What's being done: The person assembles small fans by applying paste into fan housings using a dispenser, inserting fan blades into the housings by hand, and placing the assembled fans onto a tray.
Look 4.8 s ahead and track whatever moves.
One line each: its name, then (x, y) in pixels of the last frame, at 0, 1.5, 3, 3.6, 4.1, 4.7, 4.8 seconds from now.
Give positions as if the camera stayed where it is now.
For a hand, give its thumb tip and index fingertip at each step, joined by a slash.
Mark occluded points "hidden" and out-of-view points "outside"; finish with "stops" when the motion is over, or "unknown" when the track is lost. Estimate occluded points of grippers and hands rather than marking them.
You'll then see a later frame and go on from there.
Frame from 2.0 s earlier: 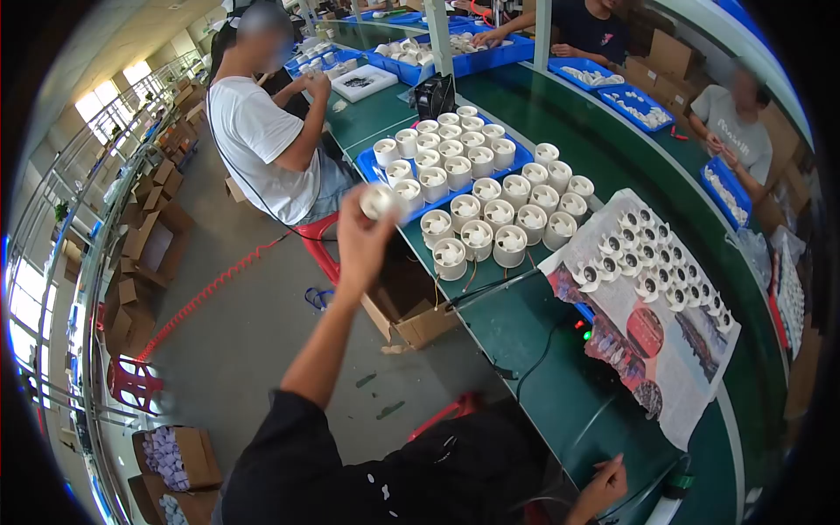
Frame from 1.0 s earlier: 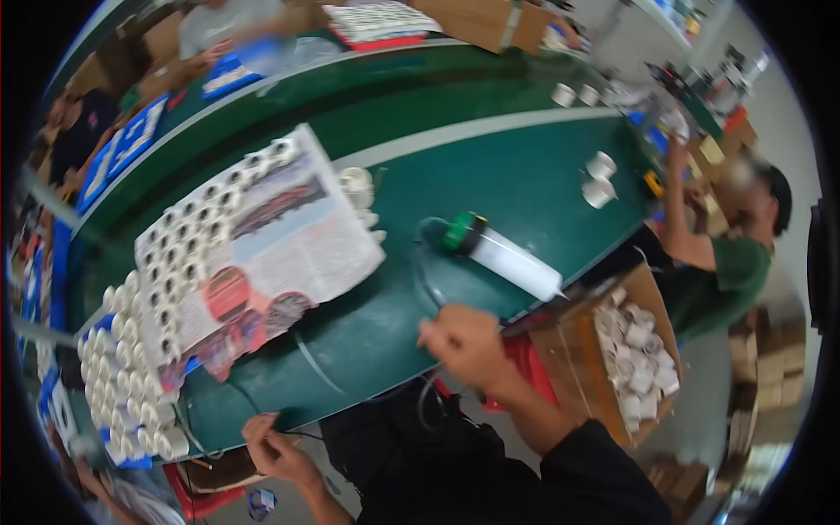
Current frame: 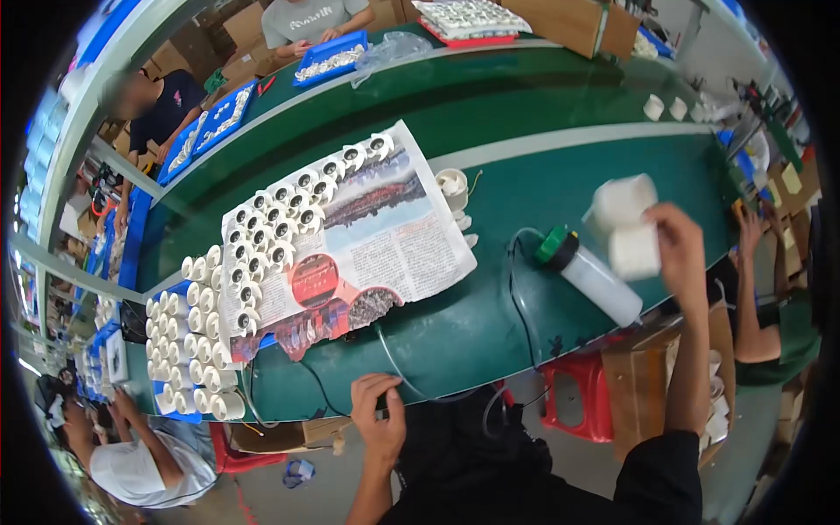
white fan housing: (625, 201) (384, 366) (388, 372) (405, 361) stops
white fan housing: (635, 251) (453, 346) stops
paste dispenser with green cap: (591, 276) (636, 272) (448, 332) (520, 309) (511, 311) stops
left hand: (397, 391)/(394, 380) (440, 379)/(409, 340) (437, 378)/(409, 344) (439, 377)/(447, 353) stops
right hand: (654, 227)/(642, 219) (638, 270)/(640, 217) (496, 352)/(456, 246) (600, 318)/(547, 234) (598, 318)/(541, 228) (598, 323)/(544, 221) (598, 319)/(545, 219)

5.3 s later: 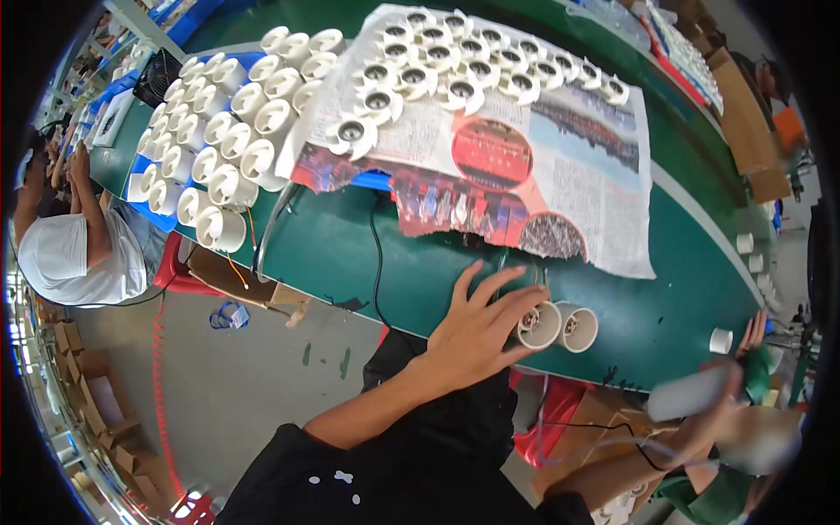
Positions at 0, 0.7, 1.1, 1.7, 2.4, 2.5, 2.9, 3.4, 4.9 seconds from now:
white fan housing: (537, 324) (526, 325) (527, 327) (480, 336) (494, 354) (486, 348) (313, 275) (314, 251) (314, 251)
white fan housing: (576, 328) (576, 328) (576, 328) (576, 328) (576, 328) (576, 328) (576, 328) hidden (552, 338)
paste dispenser with green cap: (706, 388) (657, 344) stops
white fan blade: (459, 94) (459, 94) (452, 88) (528, 323) (496, 354) (485, 349) (310, 273) (309, 250) (309, 250)
white fan blade: (350, 135) (350, 135) (350, 135) (350, 135) (350, 135) (350, 135) (350, 135) hidden (557, 341)
left hand: (533, 349)/(541, 292) (528, 349)/(529, 287) (530, 353)/(534, 295) (497, 372)/(488, 308) (495, 378)/(506, 326) (489, 374)/(493, 322) (349, 296)/(310, 261) (422, 349)/(407, 330) (535, 359)/(544, 315)
right hand: (727, 366)/(729, 349) (516, 159)/(510, 123) (467, 125)/(461, 114) (543, 327)/(548, 317) (545, 389)/(564, 407) (558, 390)/(576, 413) (534, 355)/(539, 366) (342, 178)/(342, 168) (579, 344)/(574, 345)

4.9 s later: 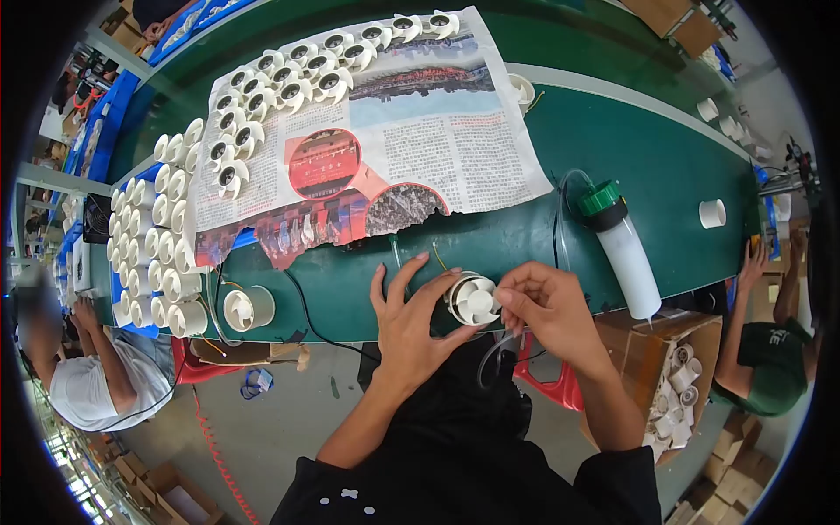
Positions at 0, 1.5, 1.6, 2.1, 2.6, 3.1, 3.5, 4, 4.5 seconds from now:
white fan housing: (248, 308) (248, 308) (248, 308) (190, 337) (96, 277) (107, 274) (116, 276) hidden hidden
white fan housing: (470, 299) (230, 355) (228, 348) (200, 379) hidden hidden hidden hidden hidden
white fan blade: (240, 310) (240, 310) (240, 310) (180, 344) (93, 275) (103, 271) (113, 274) hidden hidden
white fan blade: (476, 301) (232, 350) (230, 342) hidden hidden hidden hidden hidden hidden
left hand: (474, 323)/(457, 279) (254, 358)/(205, 335) (256, 346)/(206, 318) (194, 351)/(159, 330) (106, 278)/(88, 271) (117, 277)/(98, 266) (115, 277)/(107, 271) (239, 336)/(252, 351) (353, 297)/(363, 322)
right hand: (502, 295)/(500, 296) (474, 280)/(475, 290) (473, 283)/(475, 292) (470, 287)/(475, 296) (473, 283)/(482, 296) (473, 282)/(483, 296) (472, 285)/(481, 298) (463, 291)/(480, 312) (724, 214)/(746, 203)

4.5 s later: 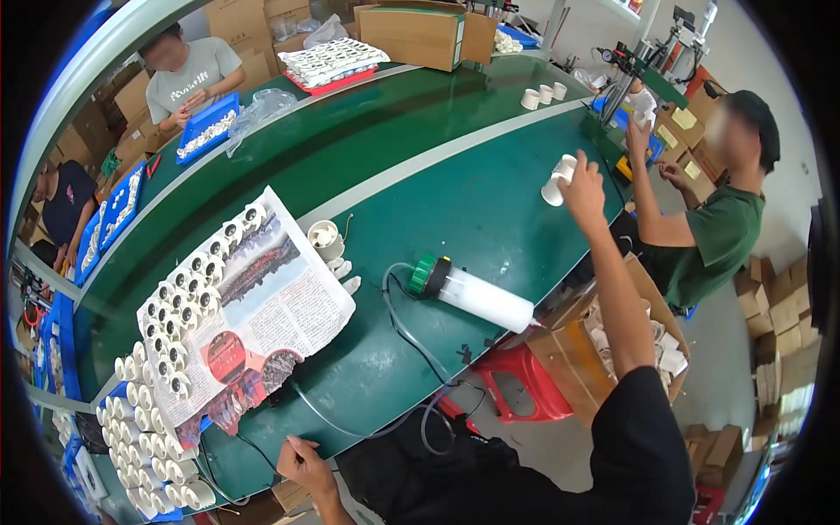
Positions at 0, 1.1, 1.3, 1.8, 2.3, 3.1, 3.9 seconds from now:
paste dispenser with green cap: (475, 295) (475, 295) (475, 295) (456, 284) (438, 294) (362, 347) (364, 350)
white fan housing: (567, 169) (317, 422) (327, 411) (324, 411) (324, 418) hidden hidden
white fan housing: (554, 192) (421, 405) (376, 387) (370, 393) stops
left hand: (289, 435)/(310, 449) (363, 425)/(319, 404) (366, 411)/(321, 395) (364, 415)/(318, 390) (363, 423)/(315, 393) unknown
right hand: (560, 183)/(573, 155) (419, 395)/(404, 388) (382, 371)/(379, 363) (441, 304)/(440, 251) (463, 280)/(394, 205) (364, 356)/(307, 281) (372, 365)/(307, 285)

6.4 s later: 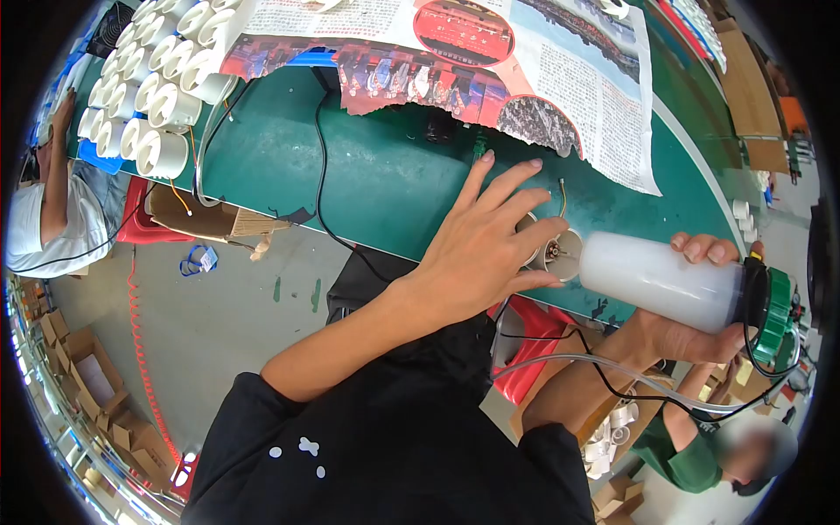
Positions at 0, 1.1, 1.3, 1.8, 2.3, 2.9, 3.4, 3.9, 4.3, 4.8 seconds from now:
paste dispenser with green cap: (682, 287) (678, 286) (678, 285) (712, 346) (660, 246) (660, 271) stops
white fan housing: (525, 231) (525, 231) (525, 231) (525, 231) (496, 241) (445, 220) (469, 222) (484, 231) (421, 247) (258, 148)
white fan blade: hidden hidden hidden hidden outside outside (508, 201) (491, 237) (422, 243) (249, 146)
right hand: (740, 365)/(749, 251) (740, 348)/(743, 239) (741, 340)/(744, 236) (744, 441)/(784, 324) (637, 230)/(677, 229) (536, 9)/outside (546, 202)/(543, 190) (513, 237)/(509, 233) (578, 175)/(582, 223) outside

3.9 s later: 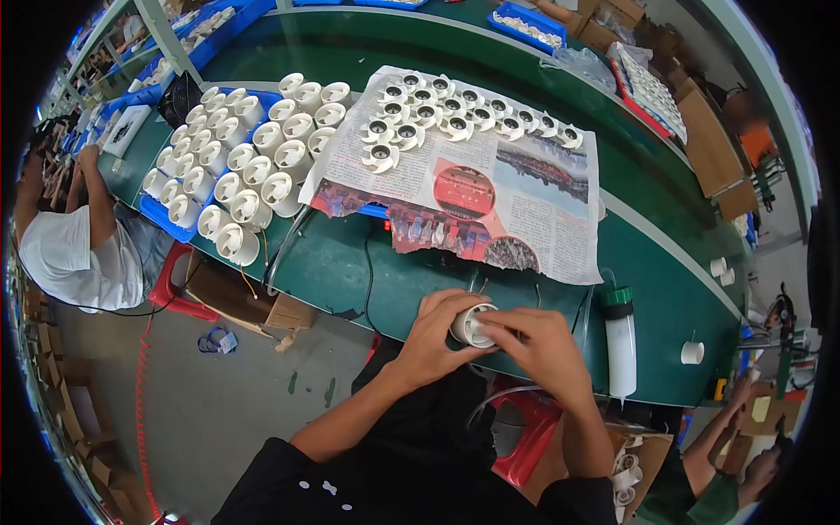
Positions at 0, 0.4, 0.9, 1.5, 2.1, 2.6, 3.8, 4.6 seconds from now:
white fan housing: (478, 325) (438, 333) (325, 261) (325, 261) (325, 261) (325, 261) (325, 261) (222, 226)
white fan housing: (530, 337) (530, 337) (530, 337) (527, 337) (526, 337) (525, 338) (311, 322) (212, 264)
white fan blade: (480, 325) (439, 331) (323, 259) (323, 259) (323, 259) (323, 259) (323, 259) (209, 226)
white fan blade: (455, 127) (455, 127) (460, 124) (550, 329) (540, 335) (536, 336) (308, 319) hidden
left hand: (486, 347)/(479, 299) (459, 355)/(437, 304) (362, 300)/(310, 269) (530, 354)/(532, 314) (528, 353)/(531, 315) (526, 356)/(532, 318) (328, 341)/(294, 285) (223, 246)/(190, 204)
right hand: (493, 325)/(492, 323) (520, 284)/(530, 310) (468, 149)/(464, 141) (563, 329)/(561, 326) (553, 333)/(557, 333) (562, 330)/(565, 328) (591, 341)/(577, 363) (584, 343)/(577, 367)

